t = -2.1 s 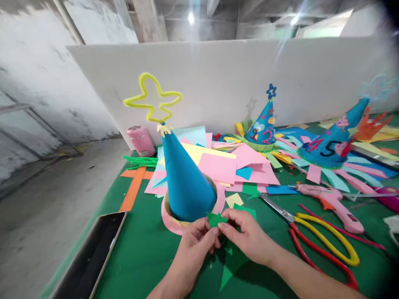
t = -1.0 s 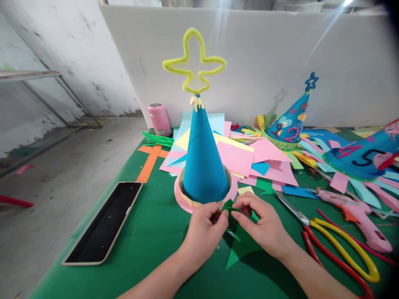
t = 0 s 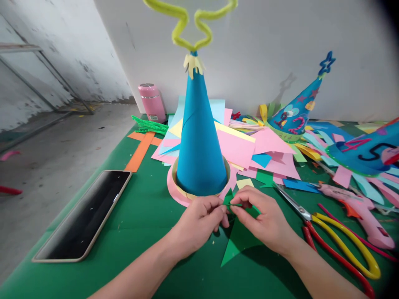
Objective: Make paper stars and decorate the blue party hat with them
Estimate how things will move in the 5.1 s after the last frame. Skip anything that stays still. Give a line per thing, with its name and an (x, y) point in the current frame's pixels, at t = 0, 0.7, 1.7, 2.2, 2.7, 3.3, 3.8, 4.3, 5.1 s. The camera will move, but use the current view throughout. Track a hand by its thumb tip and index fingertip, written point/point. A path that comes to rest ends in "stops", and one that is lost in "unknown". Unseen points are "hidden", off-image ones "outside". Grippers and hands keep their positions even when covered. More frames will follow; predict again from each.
small green paper star: (228, 202) (229, 200) (225, 196) (228, 196) (224, 194) (225, 194) (228, 197) (229, 200) (232, 195)
left hand: (229, 206)/(231, 223) (228, 206)/(229, 223) (227, 199)/(222, 220) (228, 200)/(227, 222) (224, 198)/(220, 220) (226, 198)/(221, 221) (231, 203)/(227, 224) (233, 205)/(230, 227) (229, 198)/(236, 212)
right hand: (235, 208)/(233, 208) (237, 213)/(229, 214) (238, 212)/(226, 208) (229, 207)/(229, 207) (230, 201)/(233, 207) (228, 200)/(233, 211) (234, 203)/(236, 211) (234, 201)/(238, 213) (236, 196)/(240, 210)

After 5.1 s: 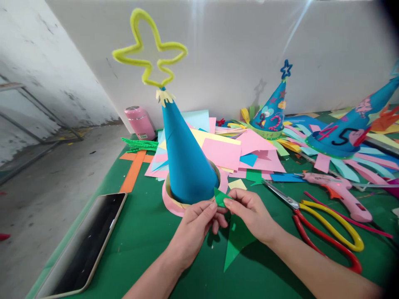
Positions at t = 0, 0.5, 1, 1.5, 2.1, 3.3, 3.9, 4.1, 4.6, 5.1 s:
small green paper star: (221, 199) (219, 201) (222, 198) (218, 202) (220, 202) (220, 212) stops
left hand: (219, 202)/(226, 214) (221, 206)/(217, 220) (215, 200)/(225, 210) (222, 208)/(220, 222) (220, 207)/(222, 226) (213, 205)/(220, 217) (215, 206)/(209, 216) (214, 206)/(209, 217) (215, 208)/(212, 218) (216, 204)/(212, 220)
right hand: (224, 200)/(230, 211) (223, 204)/(233, 215) (225, 197)/(233, 210) (222, 204)/(228, 216) (224, 204)/(232, 215) (231, 208)/(221, 205) (229, 212)/(221, 205) (226, 218)/(218, 210) (224, 223)/(220, 214) (225, 217)/(218, 210)

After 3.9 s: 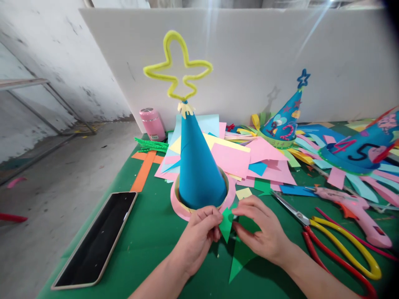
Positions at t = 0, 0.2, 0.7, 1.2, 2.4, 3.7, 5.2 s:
small green paper star: (226, 223) (226, 223) (227, 226) (228, 223) (224, 215) (226, 212) (227, 208)
right hand: (238, 222)/(231, 215) (235, 228)/(228, 219) (233, 233)/(229, 223) (234, 227)/(228, 219) (231, 229)/(225, 220) (230, 217)/(232, 220) (233, 222)/(230, 220)

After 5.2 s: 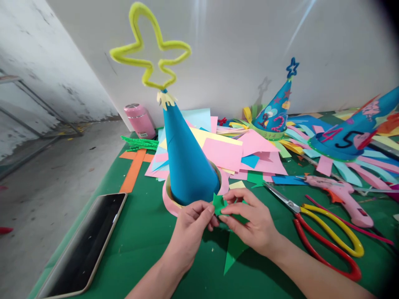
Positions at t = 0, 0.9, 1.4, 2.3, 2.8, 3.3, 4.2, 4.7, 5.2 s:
small green paper star: (219, 203) (220, 204) (219, 203) (217, 202) (220, 211) stops
left hand: (215, 206)/(217, 217) (218, 209)/(221, 222) (221, 210)/(222, 220) (217, 206)/(217, 215) (215, 215)/(214, 222) (215, 216)/(215, 222) (216, 208)/(216, 222) (215, 219)/(212, 227) (215, 212)/(214, 225)
right hand: (225, 217)/(221, 215) (224, 206)/(230, 213) (223, 207)/(228, 214) (223, 212)/(224, 215) (227, 221)/(221, 219) (225, 221)/(224, 219) (229, 214)/(223, 203) (228, 222)/(223, 222) (225, 217)/(227, 217)

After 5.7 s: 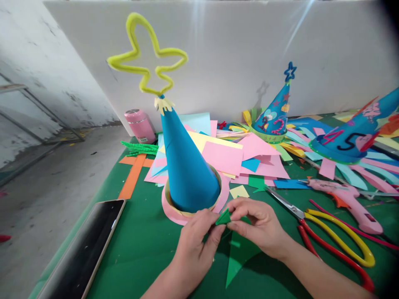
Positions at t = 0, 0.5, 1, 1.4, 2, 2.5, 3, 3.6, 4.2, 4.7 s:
small green paper star: (224, 218) (220, 211) (220, 210) (218, 208) (222, 214) (224, 216) (222, 211) stops
left hand: (222, 225)/(231, 226) (223, 220)/(223, 232) (220, 213)/(219, 228) (219, 212)/(218, 226) (218, 213)/(222, 224) (221, 216)/(221, 231) (220, 217)/(226, 228) (222, 214)/(224, 231) (223, 216)/(222, 233) (219, 213)/(221, 228)
right hand: (229, 225)/(233, 228) (226, 217)/(230, 223) (228, 209)/(227, 218) (226, 217)/(224, 215) (232, 215)/(222, 212) (232, 222)/(226, 220) (228, 214)/(228, 217) (224, 212)/(227, 217) (225, 211)/(230, 202) (228, 214)/(227, 215)

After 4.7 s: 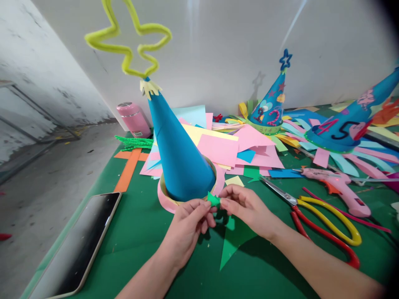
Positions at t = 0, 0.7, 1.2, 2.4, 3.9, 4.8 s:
small green paper star: (214, 200) (215, 200) (215, 202) (220, 211) (217, 204) (215, 201)
left hand: (212, 201)/(214, 215) (217, 211)/(217, 207) (218, 213)/(219, 208) (217, 214)/(218, 221) (220, 213)/(221, 225) (219, 208)/(216, 221)
right hand: (220, 201)/(220, 202) (217, 201)/(219, 212) (218, 197)/(219, 205) (230, 220)/(225, 222) (220, 206)/(226, 209) (219, 202)/(225, 193)

